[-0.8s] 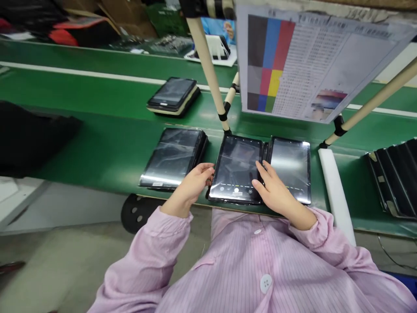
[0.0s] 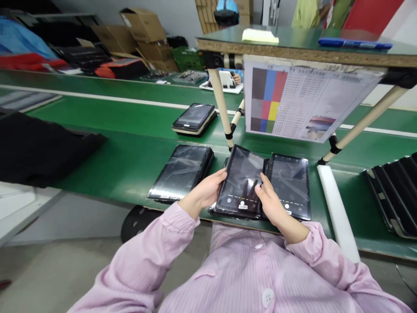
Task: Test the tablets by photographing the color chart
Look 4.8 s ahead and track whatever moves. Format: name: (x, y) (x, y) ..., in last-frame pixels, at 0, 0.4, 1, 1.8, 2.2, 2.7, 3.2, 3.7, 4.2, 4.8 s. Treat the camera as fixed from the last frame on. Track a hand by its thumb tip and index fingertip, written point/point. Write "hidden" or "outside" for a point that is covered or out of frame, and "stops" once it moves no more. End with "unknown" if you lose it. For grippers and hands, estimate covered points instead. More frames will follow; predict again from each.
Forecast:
black tablet with screen film: (241, 183) (239, 159) (280, 144) (273, 147) (267, 164) (239, 181) (222, 186) stops
black tablet with screen film: (291, 185) (291, 185) (291, 185) (291, 185) (291, 185) (291, 185) (291, 185) (287, 185) (286, 154) (286, 139)
left hand: (234, 172)/(235, 171) (213, 168)/(215, 158) (272, 204)/(240, 154) (234, 173)/(236, 157) (237, 175)/(237, 162) (223, 176)/(224, 170) (252, 196)/(253, 180) (269, 194)/(266, 178) (275, 205)/(235, 158) (277, 202)/(233, 157)
right hand: (253, 184)/(258, 173) (280, 178)/(276, 159) (318, 163)/(287, 154) (317, 168)/(288, 154) (315, 167)/(314, 124) (325, 168)/(321, 155) (323, 182)/(314, 180) (301, 185)/(315, 171) (328, 178)/(291, 160) (315, 177)/(288, 153)

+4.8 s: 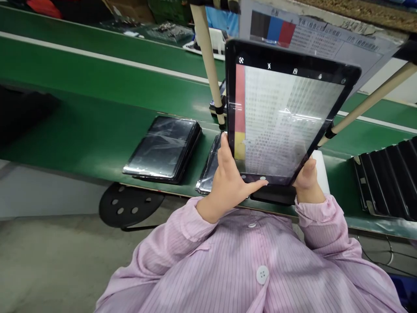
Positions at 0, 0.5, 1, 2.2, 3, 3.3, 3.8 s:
black tablet with screen film: (283, 117) (274, 129) (290, 152) (276, 170) (276, 170) (278, 171) (253, 163)
left hand: (268, 182)/(223, 132) (223, 151)/(221, 128) (253, 158)/(247, 144) (231, 169)/(233, 163) (249, 178)/(254, 166) (269, 174)/(265, 158) (238, 164)/(240, 149)
right hand: (312, 156)/(284, 133) (319, 161)/(301, 125) (342, 145)/(327, 122) (299, 175)/(289, 174) (302, 173)/(299, 162) (298, 168)/(297, 162) (275, 165)/(279, 152)

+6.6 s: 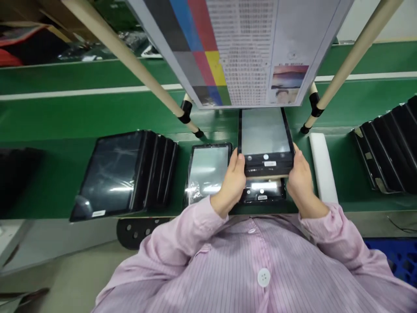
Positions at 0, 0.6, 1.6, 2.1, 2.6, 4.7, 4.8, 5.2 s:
black tablet with screen film: (265, 137) (243, 169) (206, 174) (202, 171) stops
right hand: (299, 149)/(288, 139) (276, 195)/(271, 169) (206, 214)/(218, 186) (295, 177)/(302, 160) unknown

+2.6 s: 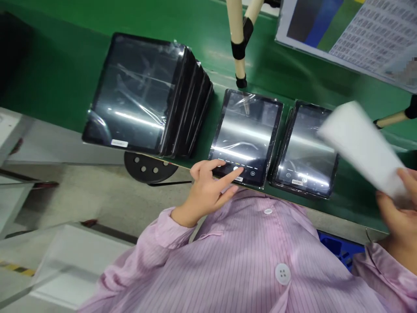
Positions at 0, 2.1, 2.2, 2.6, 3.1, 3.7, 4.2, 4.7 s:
long white foam block: hidden hidden hidden (364, 171) (366, 177) (368, 187) (384, 205) (384, 205)
left hand: (234, 185)/(242, 170) (293, 195)/(302, 185) (293, 194)/(302, 184) (286, 191)/(297, 181) (290, 201)/(305, 185) (245, 188)/(252, 178) (229, 178)/(206, 133) (212, 135)/(211, 135)

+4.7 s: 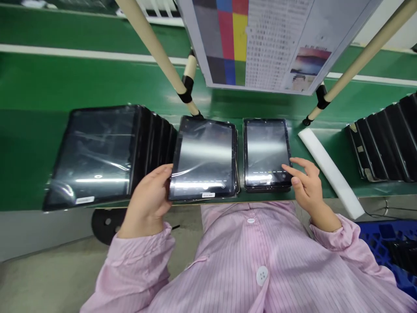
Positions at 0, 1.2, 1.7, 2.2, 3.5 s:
black tablet with screen film: (204, 159) (259, 96) (253, 94) (239, 129) (206, 157)
left hand: (177, 165)/(178, 165) (254, 177)/(183, 133) (251, 178)/(190, 132) (194, 162)/(184, 137) (251, 162)/(242, 146)
right hand: (293, 177)/(281, 167) (306, 127)/(266, 118) (300, 132)/(260, 114) (318, 117)/(330, 18) (298, 148)/(292, 141)

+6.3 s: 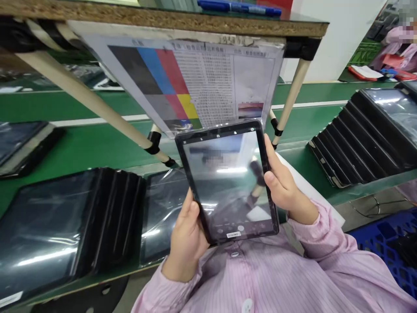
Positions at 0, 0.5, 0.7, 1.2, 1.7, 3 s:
black tablet with screen film: (228, 184) (238, 182) (237, 183) (237, 183) (237, 183) (206, 189)
left hand: (196, 196)/(194, 179) (213, 188)/(213, 180) (193, 206)/(188, 187) (174, 213)/(175, 199) (185, 213)/(189, 200) (177, 218)/(172, 189)
right hand: (265, 171)/(260, 133) (260, 154)/(256, 146) (243, 175)/(236, 170) (251, 177)/(242, 171) (257, 181)/(250, 178) (235, 181)/(229, 162)

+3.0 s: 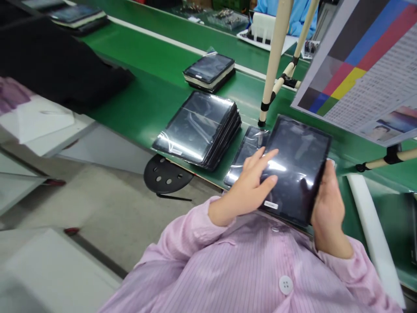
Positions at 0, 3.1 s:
black tablet with screen film: (295, 170) (161, 97)
right hand: (331, 182)/(328, 160) (215, 115)/(218, 119)

